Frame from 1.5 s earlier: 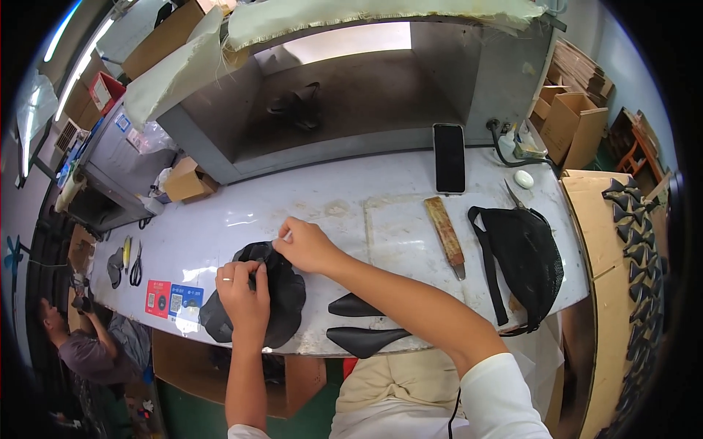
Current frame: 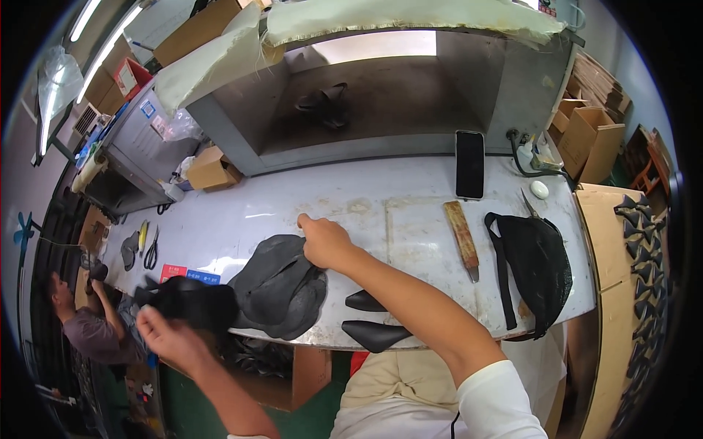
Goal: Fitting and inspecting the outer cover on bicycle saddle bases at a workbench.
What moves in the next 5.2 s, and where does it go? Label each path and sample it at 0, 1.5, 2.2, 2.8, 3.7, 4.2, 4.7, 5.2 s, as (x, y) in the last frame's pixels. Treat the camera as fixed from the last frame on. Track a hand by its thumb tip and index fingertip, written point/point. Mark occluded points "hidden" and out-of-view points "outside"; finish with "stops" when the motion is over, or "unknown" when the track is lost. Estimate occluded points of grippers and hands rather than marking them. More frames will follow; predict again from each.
black leather saddle cover: (189, 302) (248, 370) (202, 349) (205, 340) (221, 343) (212, 344) (191, 334) (142, 369)
dark grey leather saddle cover: (198, 305) (272, 372) (234, 332) (250, 319) (262, 321) (268, 329) (293, 366) (412, 251)
left hand: (147, 310)/(150, 307) (272, 377)/(252, 382) (170, 366)/(183, 362) (210, 340)/(200, 348) (237, 345)/(216, 354) (220, 335)/(216, 347) (137, 308)/(145, 303) (143, 356)/(143, 368)
right hand: (313, 241)/(304, 227) (255, 354)/(271, 353) (230, 315)/(240, 334) (240, 314)/(259, 363) (241, 332)/(276, 355) (243, 343)/(275, 360) (336, 396)/(361, 394) (385, 246)/(395, 262)

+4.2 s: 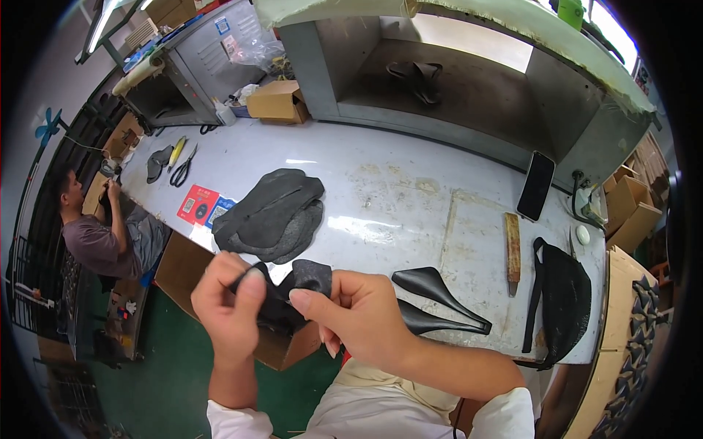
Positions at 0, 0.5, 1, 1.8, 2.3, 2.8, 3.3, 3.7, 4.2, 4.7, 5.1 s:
black leather saddle cover: (258, 288) (210, 266) (143, 293) (341, 386) (405, 373) (407, 387) (444, 384) (448, 379) (451, 352) (435, 338) (435, 317)
dark grey leather saddle cover: (304, 282) (320, 329) (490, 247) (357, 228) stops
left hand: (267, 278)/(255, 291) (157, 222)/(169, 219) (149, 278)/(144, 293) (344, 404)/(328, 389) (400, 363)/(395, 365) (409, 359)/(400, 374) (413, 393)/(415, 384) (397, 410)/(402, 395) (365, 339)/(397, 319) (397, 364)/(401, 334) (392, 330)/(398, 273)
right hand: (299, 295)/(327, 322) (382, 376)/(403, 378) (491, 233)/(487, 252) (398, 358)/(396, 340) (413, 371)/(405, 374) (433, 374)/(425, 381) (468, 356)/(455, 366) (484, 351)/(473, 365) (512, 362)/(509, 354) (507, 378)/(518, 368) (488, 345)/(494, 353)

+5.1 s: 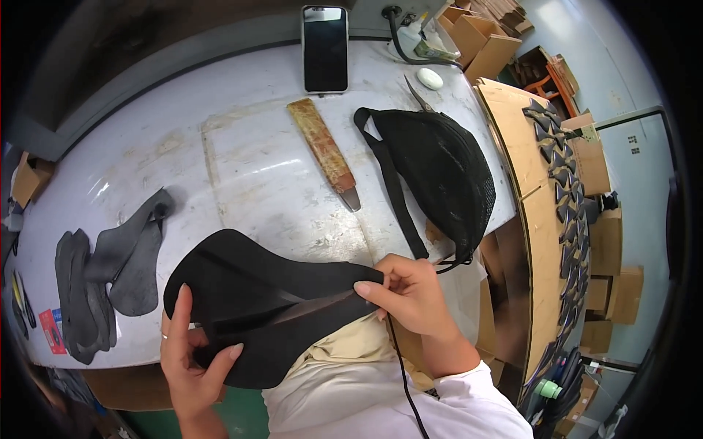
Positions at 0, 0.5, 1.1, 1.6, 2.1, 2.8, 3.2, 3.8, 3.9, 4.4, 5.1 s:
black split bicycle saddle base: (257, 291) (257, 291) (257, 291) (264, 296) (273, 381) (267, 363) (343, 388) (404, 355) (375, 336) (403, 328) (414, 332)
black leather saddle cover: (264, 308) (257, 298) (252, 301) (259, 291) (274, 378) (232, 367) (319, 404) (386, 396) (370, 394) (403, 383) (393, 378)
left hand: (233, 351)/(181, 291) (231, 343)/(176, 283) (221, 350)/(172, 292) (235, 336)/(172, 306) (203, 394)/(196, 371) (289, 424)/(287, 423) (222, 373)/(221, 367) (270, 374)/(272, 367) (263, 377)/(267, 368) (281, 375)/(286, 368) (296, 386)/(294, 377)
right hand: (362, 289)/(376, 293) (346, 277)/(363, 281) (341, 276)/(360, 281) (341, 276)/(347, 266) (328, 255)/(274, 285) (316, 400)/(321, 358) (386, 403)/(397, 367) (337, 369)/(340, 364) (343, 378)/(343, 372) (321, 375)/(308, 371) (328, 378)/(328, 371)

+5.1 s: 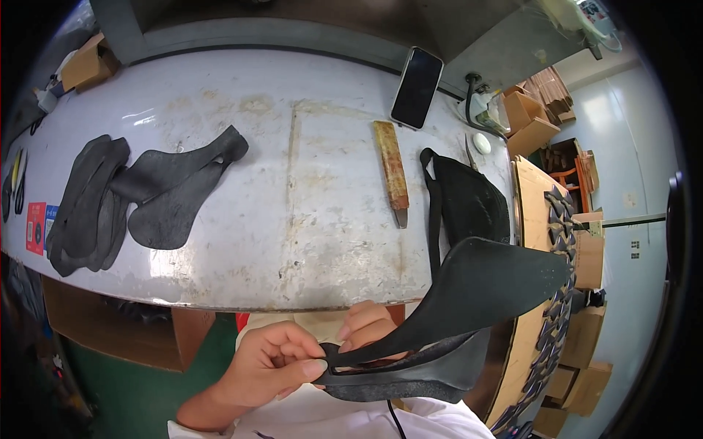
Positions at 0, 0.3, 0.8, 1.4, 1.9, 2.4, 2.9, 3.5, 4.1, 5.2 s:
black split bicycle saddle base: (439, 333) (429, 335) (421, 320) (404, 315) (408, 316) (409, 302) (349, 321) (359, 314) (364, 317) (339, 360)
black leather saddle cover: (409, 373) (415, 373) (424, 355) (416, 337) (421, 340) (423, 320) (371, 332) (379, 323) (385, 322) (353, 388)
left hand: (315, 365)/(314, 356) (318, 366)/(317, 357) (322, 363)/(336, 341) (303, 366)/(322, 339) (305, 371)/(324, 343) (318, 375)/(333, 344) (316, 305)/(282, 244) (318, 309)/(287, 254) (319, 323)/(282, 264) (300, 362)/(307, 297)
right hand: (343, 365)/(350, 356) (349, 369)/(347, 361) (334, 367)/(347, 351) (382, 379)/(371, 360) (372, 339)/(358, 321) (364, 339)/(355, 324) (310, 369)/(316, 340) (316, 351)/(322, 326) (354, 370)/(354, 348) (363, 367)/(376, 349)

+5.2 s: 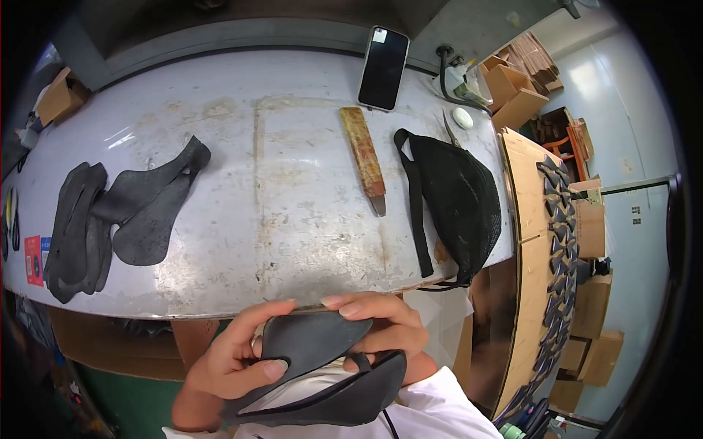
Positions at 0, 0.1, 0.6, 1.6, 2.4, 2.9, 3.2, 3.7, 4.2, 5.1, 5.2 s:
black split bicycle saddle base: (319, 362) (321, 361) (310, 356) (316, 386) (283, 297) (291, 323) (290, 338) (309, 348) (324, 359) (319, 393) (323, 394)
black leather saddle cover: (335, 390) (337, 388) (325, 386) (320, 407) (283, 291) (293, 335) (303, 338) (318, 341) (342, 353) (340, 384) (343, 385)
left hand: (281, 366)/(281, 299) (280, 366)/(281, 301) (294, 368)/(287, 297) (323, 386)/(323, 353) (267, 323)/(174, 239) (271, 344)/(247, 322) (190, 420)/(200, 369) (268, 373)/(258, 300) (301, 385)/(309, 335) (292, 414)/(318, 375) (292, 417)/(320, 380)
right hand: (343, 368)/(355, 348) (342, 365)/(359, 344) (331, 362)/(339, 348) (328, 385)/(338, 362) (354, 327)/(344, 321) (328, 336)/(316, 335) (361, 280)/(340, 302) (311, 334)/(302, 327) (364, 331)/(358, 345) (375, 344)/(368, 356) (380, 347)/(372, 359)

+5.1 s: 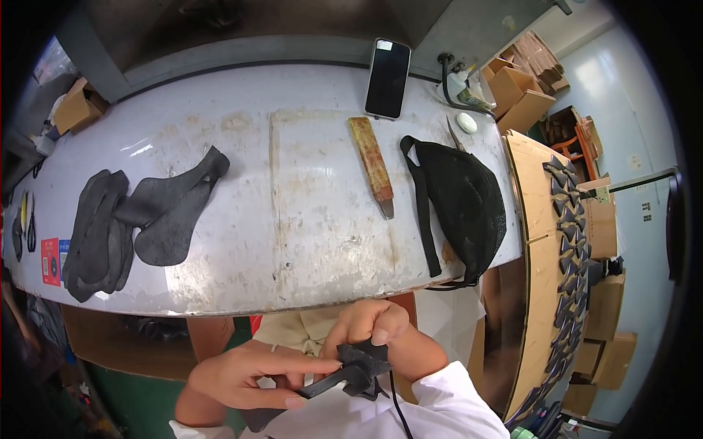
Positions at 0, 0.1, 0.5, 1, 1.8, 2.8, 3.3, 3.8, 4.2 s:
black split bicycle saddle base: (330, 384) (333, 384) (318, 385) (330, 381) (343, 350) (349, 349) (344, 331) (347, 337) (342, 317)
black leather saddle cover: (349, 375) (353, 376) (328, 380) (339, 374) (351, 345) (356, 345) (351, 329) (354, 335) (347, 317)
left hand: (303, 403)/(329, 365) (302, 406)/(331, 370) (298, 393)/(326, 355) (314, 385)/(341, 350) (306, 368)/(318, 329) (318, 379)/(332, 335) (306, 362)/(304, 313) (313, 373)/(319, 329) (308, 364)/(295, 299)
right hand: (383, 337)/(377, 351) (388, 340)/(381, 353) (337, 356)/(330, 344) (336, 357)/(344, 347) (329, 369)/(324, 341) (343, 366)/(337, 343) (322, 376)/(289, 345) (352, 350)/(311, 344) (324, 380)/(290, 316)

